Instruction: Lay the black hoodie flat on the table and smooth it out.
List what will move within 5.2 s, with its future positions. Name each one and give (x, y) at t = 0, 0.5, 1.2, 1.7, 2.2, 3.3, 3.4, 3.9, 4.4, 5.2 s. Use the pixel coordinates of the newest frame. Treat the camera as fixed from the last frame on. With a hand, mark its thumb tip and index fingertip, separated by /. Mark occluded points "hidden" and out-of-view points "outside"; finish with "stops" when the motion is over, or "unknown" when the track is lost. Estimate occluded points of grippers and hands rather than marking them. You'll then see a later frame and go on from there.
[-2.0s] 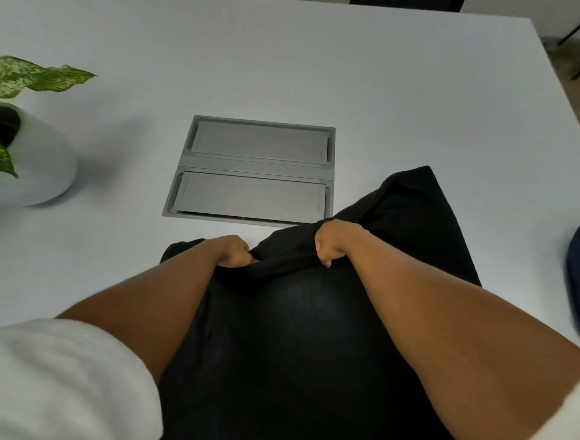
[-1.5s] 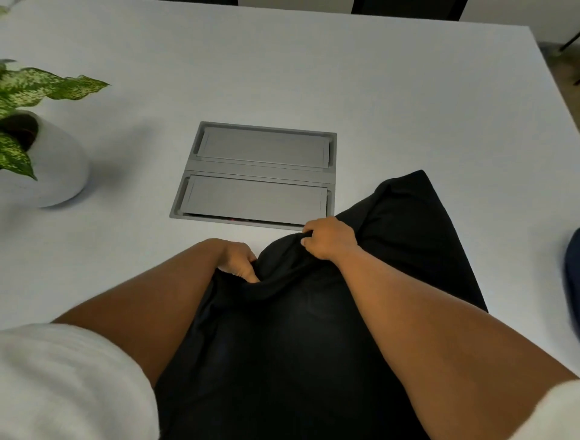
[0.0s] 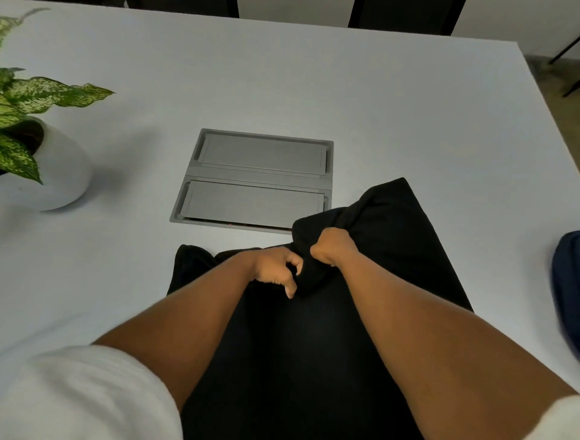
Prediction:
black hoodie: (304, 349) (310, 347) (299, 317) (299, 313) (310, 323) (313, 337) (312, 345) (313, 375) (316, 390) (326, 388)
left hand: (291, 298)/(294, 284) (288, 271)/(287, 256) (229, 204)/(217, 190) (249, 247)/(229, 233) (270, 313)/(246, 294) (241, 371)/(199, 353) (241, 375)/(200, 354) outside/(240, 416) outside outside/(262, 404)
right hand: (312, 249)/(322, 250) (369, 224)/(359, 221) (330, 141)/(326, 152) (312, 234)/(332, 216) (329, 294)/(346, 274) (376, 362)/(402, 339) (377, 371)/(405, 349) (383, 429)/(412, 403) outside/(425, 430) (378, 434)/(400, 397)

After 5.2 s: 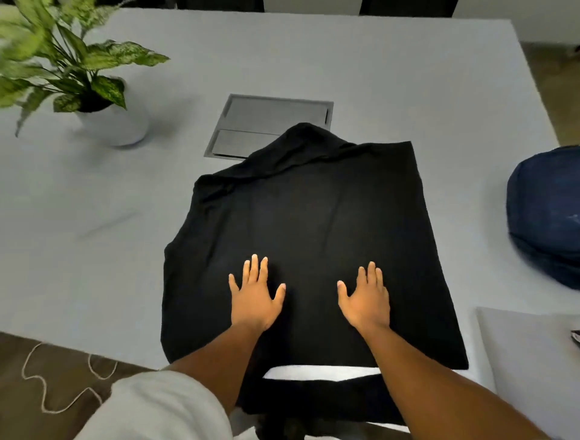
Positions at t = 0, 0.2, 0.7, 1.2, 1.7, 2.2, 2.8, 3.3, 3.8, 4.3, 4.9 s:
black hoodie: (308, 254) (308, 254) (300, 239) (284, 239) (272, 225) (282, 227) (281, 216) (283, 221) (285, 213) (290, 217) (294, 223)
left hand: (281, 282)/(262, 257) (268, 263)/(246, 249) (217, 205)/(216, 206) (214, 187)/(206, 178) (189, 173)/(181, 175) (231, 159)/(225, 157) (263, 149)/(251, 145) (263, 163)/(250, 162) (243, 145)/(236, 144) (256, 158)/(243, 147) (311, 166)/(304, 150)
right hand: (342, 281)/(363, 266) (325, 256)/(341, 246) (270, 192)/(276, 194) (254, 159)/(258, 168) (237, 130)/(243, 132) (279, 139)/(285, 148) (288, 107)/(289, 107) (309, 81)/(311, 85) (296, 136)/(302, 129) (302, 155)/(310, 144) (350, 158)/(364, 152)

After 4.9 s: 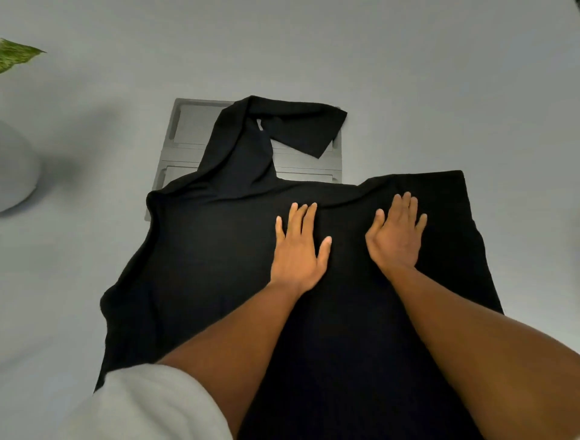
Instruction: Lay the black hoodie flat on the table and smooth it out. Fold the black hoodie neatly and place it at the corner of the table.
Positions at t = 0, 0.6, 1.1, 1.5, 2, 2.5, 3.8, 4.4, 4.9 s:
black hoodie: (304, 313) (319, 301) (310, 317) (312, 323) (326, 349) (334, 378) hidden hidden (314, 287)
left hand: (328, 235)/(311, 204) (330, 202)/(297, 181) (376, 282)/(358, 250) (375, 291)/(355, 257) (348, 407)/(326, 365) outside unknown
right hand: (382, 212)/(401, 196) (419, 200)/(442, 183) (397, 281)/(406, 258) (433, 289)/(452, 264) (423, 406)/(434, 363) outside unknown

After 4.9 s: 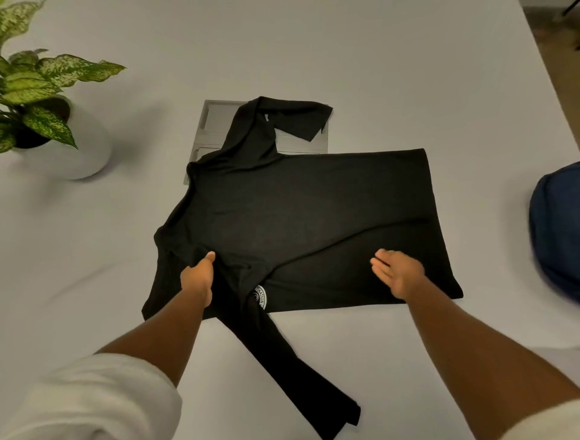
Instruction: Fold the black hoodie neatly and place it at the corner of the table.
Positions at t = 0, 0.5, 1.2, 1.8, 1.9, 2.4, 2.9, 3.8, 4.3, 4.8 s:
black hoodie: (304, 231) (302, 236) (295, 241) (296, 246) (296, 245) (294, 259) (301, 272) (311, 262) (307, 238) (290, 231)
left hand: (214, 253)/(197, 271) (233, 283)/(221, 297) (210, 259)/(215, 262) (287, 233)/(290, 235) (279, 230)/(279, 229) (262, 149)/(272, 159) (200, 126)/(233, 134) (274, 279)/(287, 230) (258, 249)/(253, 246) (304, 283)/(279, 296)
right hand: (378, 254)/(376, 253) (295, 357)/(305, 335) (324, 257)/(331, 268) (308, 212)/(303, 214) (309, 216)/(311, 212) (265, 233)/(279, 171) (284, 143)/(289, 164) (332, 205)/(322, 203) (409, 227)/(408, 218) (305, 120)/(296, 118)

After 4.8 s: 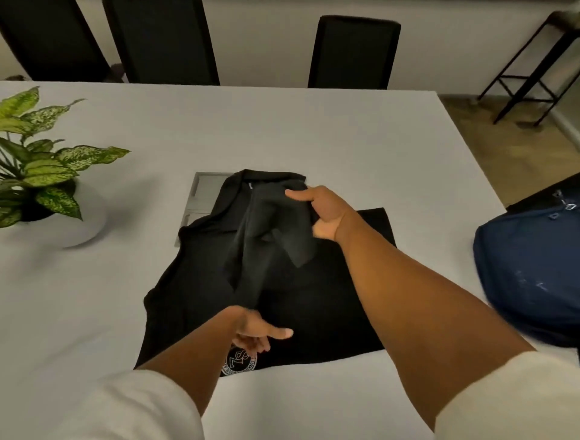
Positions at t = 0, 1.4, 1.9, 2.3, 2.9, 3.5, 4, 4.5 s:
black hoodie: (276, 286) (281, 283) (282, 283) (287, 280) stops
left hand: (290, 333)/(267, 349) (236, 293)/(233, 286) (287, 298)/(281, 282) (282, 281)/(281, 283) (319, 301)/(311, 287) (297, 318)/(276, 298) (314, 306)/(307, 288) (315, 302)/(300, 281)
right hand: (284, 198)/(277, 195) (303, 289)/(304, 283) (379, 284)/(391, 278) (388, 272)/(391, 266) (332, 292)/(332, 281) (367, 301)/(381, 287) (331, 304)/(329, 290) (375, 282)/(387, 266)

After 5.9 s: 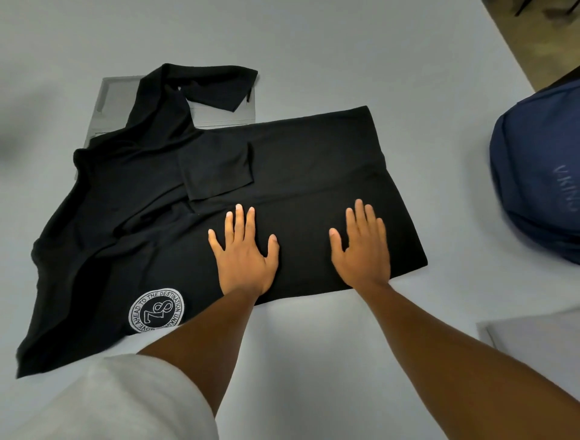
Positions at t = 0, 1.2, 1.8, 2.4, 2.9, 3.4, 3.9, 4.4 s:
black hoodie: (231, 218) (239, 237) (237, 241) (229, 242) (212, 240) (170, 251) (181, 263) (217, 257)
left hand: (270, 235)/(248, 210) (203, 271)/(199, 255) (92, 277)/(78, 259) (136, 238)/(118, 221) (117, 246)/(127, 244) (105, 229)/(147, 247) (50, 292)/(125, 268) (133, 317)/(142, 321)
right hand: (336, 230)/(352, 210) (227, 277)/(237, 249) (171, 293)/(174, 264) (186, 197)/(213, 217) (200, 167)/(207, 168) (175, 90)/(162, 81) (271, 157)/(268, 176) (350, 233)/(374, 230)

